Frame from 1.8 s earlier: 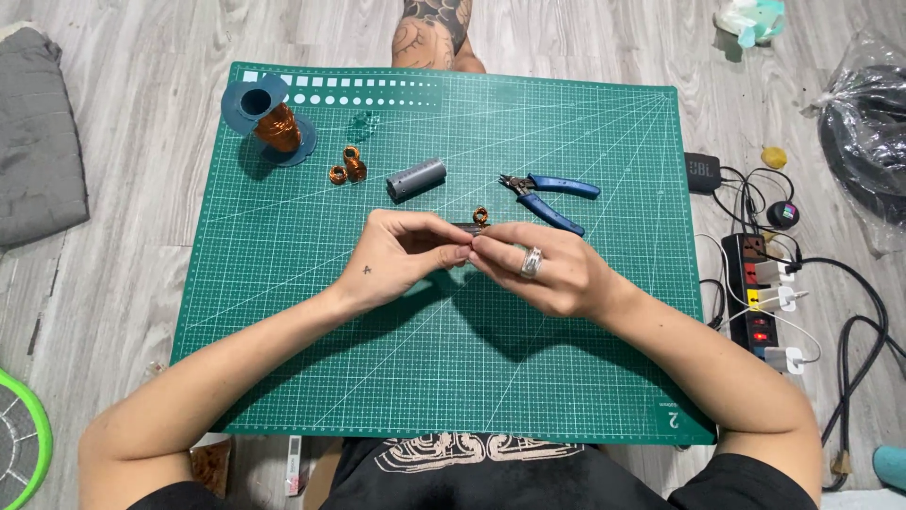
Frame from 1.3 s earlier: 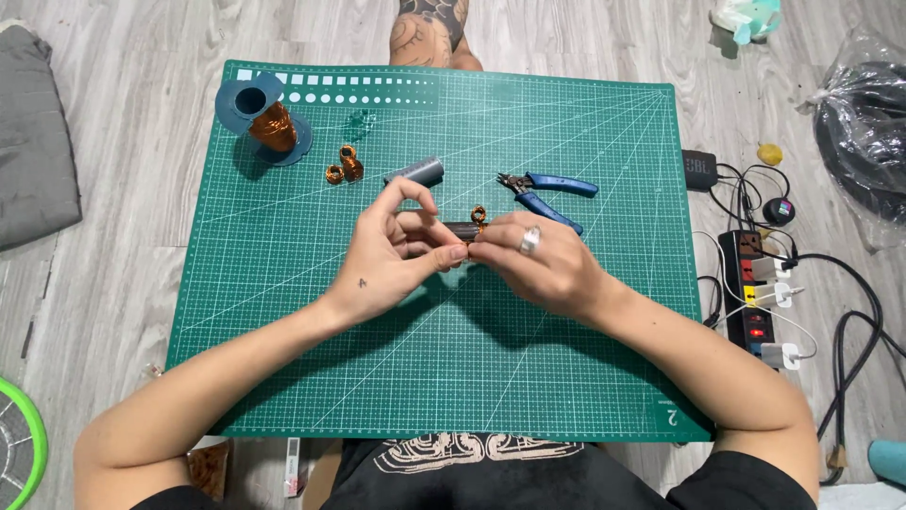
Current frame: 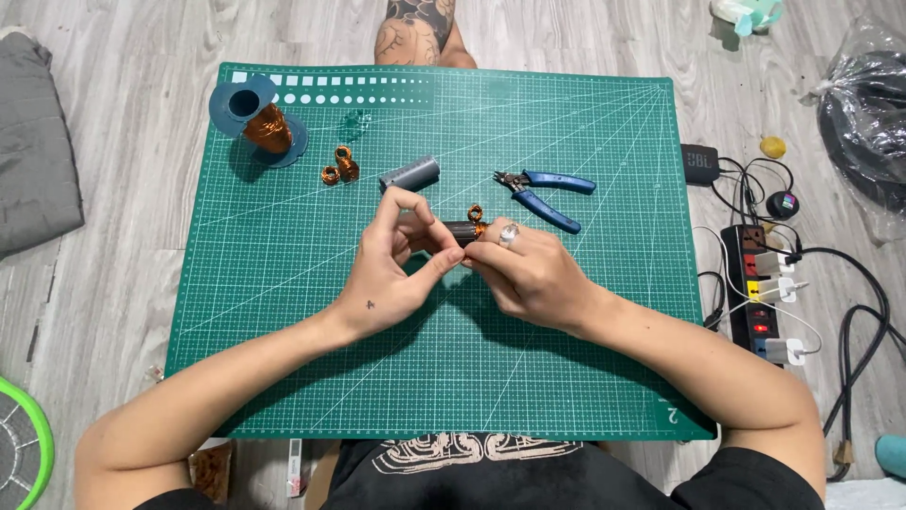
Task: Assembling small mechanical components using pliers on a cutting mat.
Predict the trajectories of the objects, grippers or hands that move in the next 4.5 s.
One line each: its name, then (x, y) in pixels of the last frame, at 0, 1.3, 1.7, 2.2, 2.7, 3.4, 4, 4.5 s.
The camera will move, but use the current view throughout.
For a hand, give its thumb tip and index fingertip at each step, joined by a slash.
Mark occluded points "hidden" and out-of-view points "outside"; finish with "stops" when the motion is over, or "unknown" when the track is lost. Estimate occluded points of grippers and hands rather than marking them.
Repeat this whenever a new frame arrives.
small piece of copper wire: (463, 255) (469, 261) (466, 263) (466, 268) (470, 288) (469, 273) stops
left hand: (457, 252)/(429, 224) (464, 272)/(449, 263) (463, 272)/(451, 259) (464, 274)/(436, 270) (462, 295)/(464, 281) (462, 278)/(459, 268) (450, 267)/(455, 264) (460, 273)/(454, 266)
right hand: (472, 261)/(469, 249) (472, 254)/(486, 278) (469, 263)/(472, 264) (474, 271)/(472, 268) (479, 290)/(477, 293) (478, 280)/(475, 269) (468, 271)/(463, 274) (477, 277)/(471, 271)

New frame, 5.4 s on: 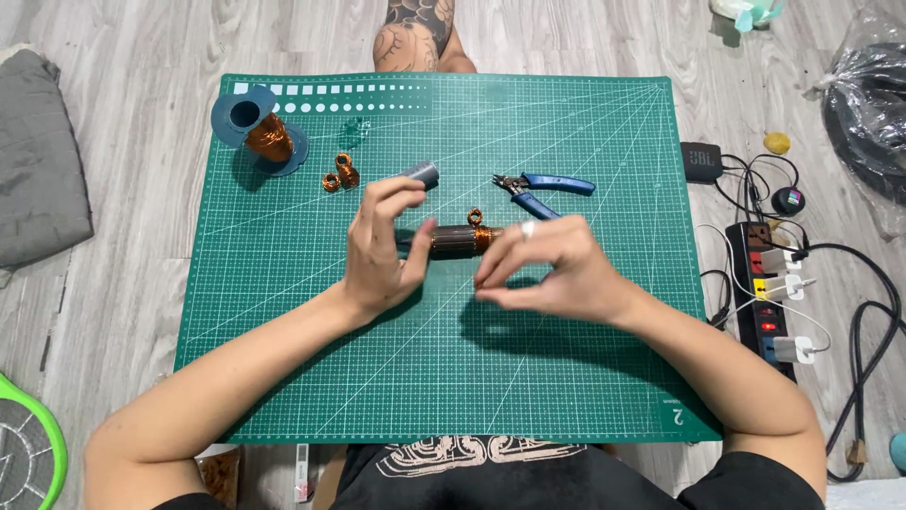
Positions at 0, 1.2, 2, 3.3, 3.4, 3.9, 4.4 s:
motor armature with copper windings: (454, 242) (463, 243) (463, 241) (456, 239) (457, 234) (438, 229) (424, 219)
left hand: (433, 221)/(416, 192) (445, 235)/(448, 216) (464, 261)/(473, 218) (462, 255)/(473, 214) (458, 250)/(470, 205) (443, 235)/(458, 199) (434, 223)/(453, 203)
right hand: (488, 296)/(494, 286) (855, 71)/(884, 37) (638, 158)/(640, 150) (477, 255)/(473, 205) (485, 242)/(478, 207) (484, 237)/(483, 244) (499, 216)/(481, 205)

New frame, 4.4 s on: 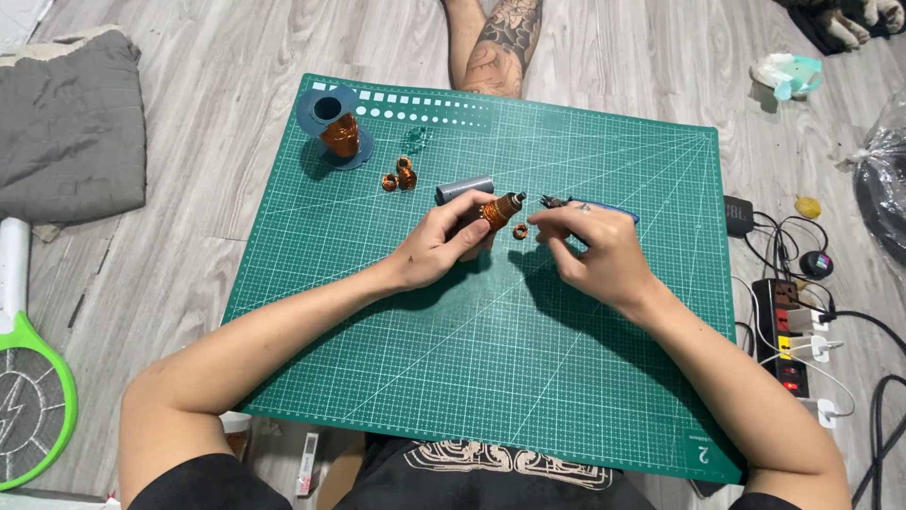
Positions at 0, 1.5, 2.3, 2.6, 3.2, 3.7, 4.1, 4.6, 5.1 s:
motor armature with copper windings: (483, 220) (485, 241) (479, 218) (479, 220) (502, 263) (496, 249) (514, 288) (510, 268) (511, 263)
left hand: (489, 226)/(506, 210) (500, 265)/(513, 229) (488, 233)/(503, 198) (488, 233)/(501, 198) (504, 279)/(531, 246) (505, 268)/(528, 229) (507, 302)/(541, 280) (499, 285)/(526, 251) (508, 280)/(500, 245)
right hand: (549, 229)/(534, 215) (564, 208)/(562, 199) (559, 237)/(548, 210) (558, 236)/(549, 205) (551, 229)/(529, 229) (592, 203)/(571, 211) (591, 204)/(579, 203) (579, 242)/(569, 237) (592, 227)/(579, 223)

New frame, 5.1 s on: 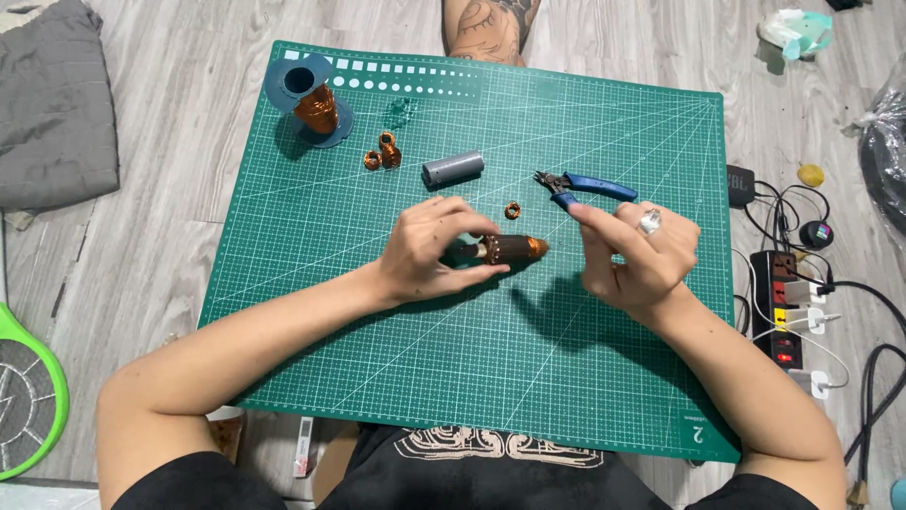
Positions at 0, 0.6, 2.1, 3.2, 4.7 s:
motor armature with copper windings: (504, 249) (468, 205) (447, 173) (485, 223) (474, 225)
left hand: (501, 267)/(492, 231) (465, 215)/(463, 178) (424, 149)/(458, 136) (506, 236)/(510, 213) (500, 225)/(496, 220)
right hand: (589, 211)/(575, 206) (564, 212)/(550, 203) (572, 253)/(543, 225) (526, 229)/(544, 212) (509, 254)/(527, 220)

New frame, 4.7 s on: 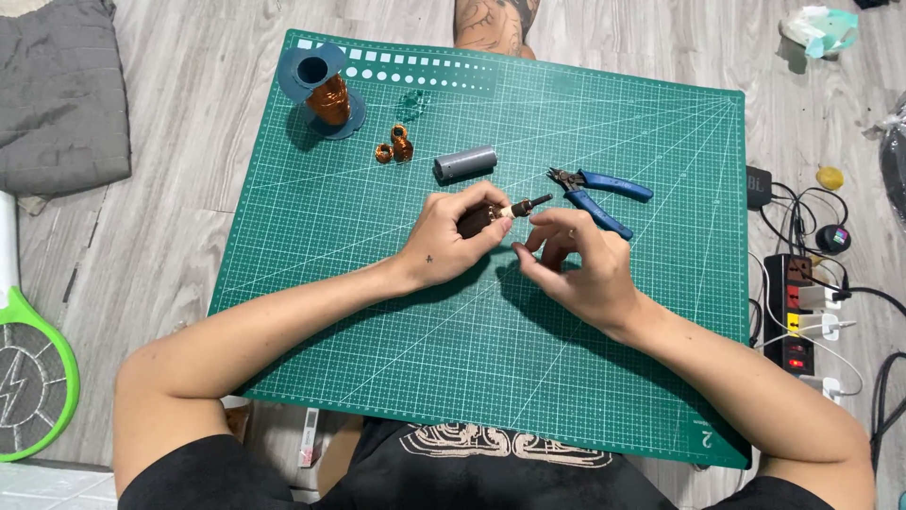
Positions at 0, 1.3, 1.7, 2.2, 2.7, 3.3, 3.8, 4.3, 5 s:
motor armature with copper windings: (483, 220) (494, 242) (491, 240) (489, 235) (493, 242) (492, 236) (491, 236) (485, 232) (479, 225)
left hand: (509, 221)/(504, 215) (512, 254)/(512, 233) (512, 252)/(508, 230) (514, 243)/(508, 226) (514, 253)/(511, 232) (515, 247)/(513, 228) (516, 243)/(515, 229) (512, 235)/(510, 224) (505, 224)/(498, 211)
right hand: (517, 250)/(537, 216) (529, 259)/(523, 236) (522, 248)/(528, 239) (527, 242)/(531, 234) (527, 258)/(528, 246) (522, 249)/(530, 240) (527, 245)/(532, 239) (525, 244)/(526, 236) (534, 250)/(536, 240)

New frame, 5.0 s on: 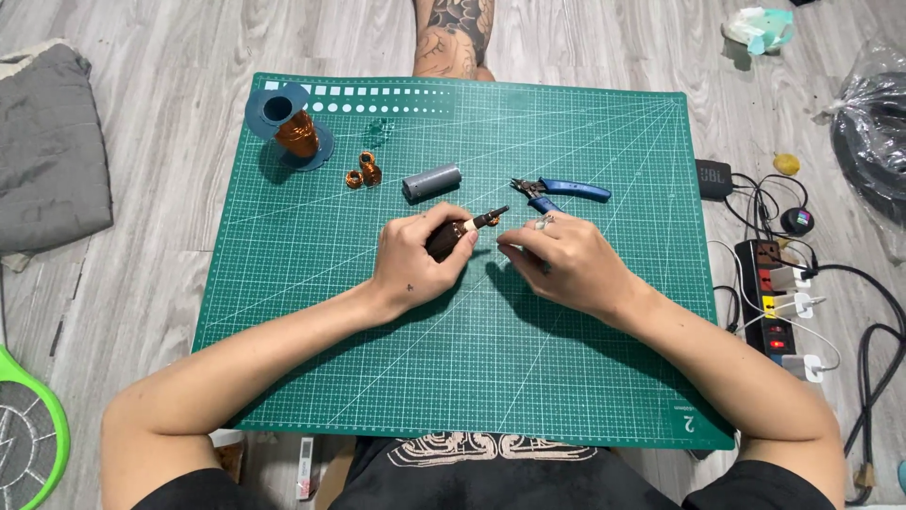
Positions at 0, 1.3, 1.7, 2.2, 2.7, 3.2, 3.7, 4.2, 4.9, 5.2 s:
motor armature with copper windings: (450, 237) (469, 274) (457, 246) (463, 256) (464, 259) (467, 265) (467, 266) (450, 243) (457, 245) (460, 254)
left hand: (474, 234)/(467, 222) (488, 287)/(491, 251) (482, 245)/(475, 230) (483, 258)/(478, 244) (484, 260)/(479, 249) (484, 267)/(483, 249) (490, 276)/(485, 254) (476, 241)/(470, 225) (476, 248)/(471, 226) (484, 259)/(479, 237)
right hand: (505, 256)/(505, 246) (504, 252)/(502, 240) (496, 270)/(488, 255) (502, 263)/(493, 254) (500, 260)/(494, 255) (491, 265)/(493, 257) (505, 248)/(508, 241) (492, 257)/(487, 246) (494, 273)/(477, 255) (491, 289)/(467, 262)

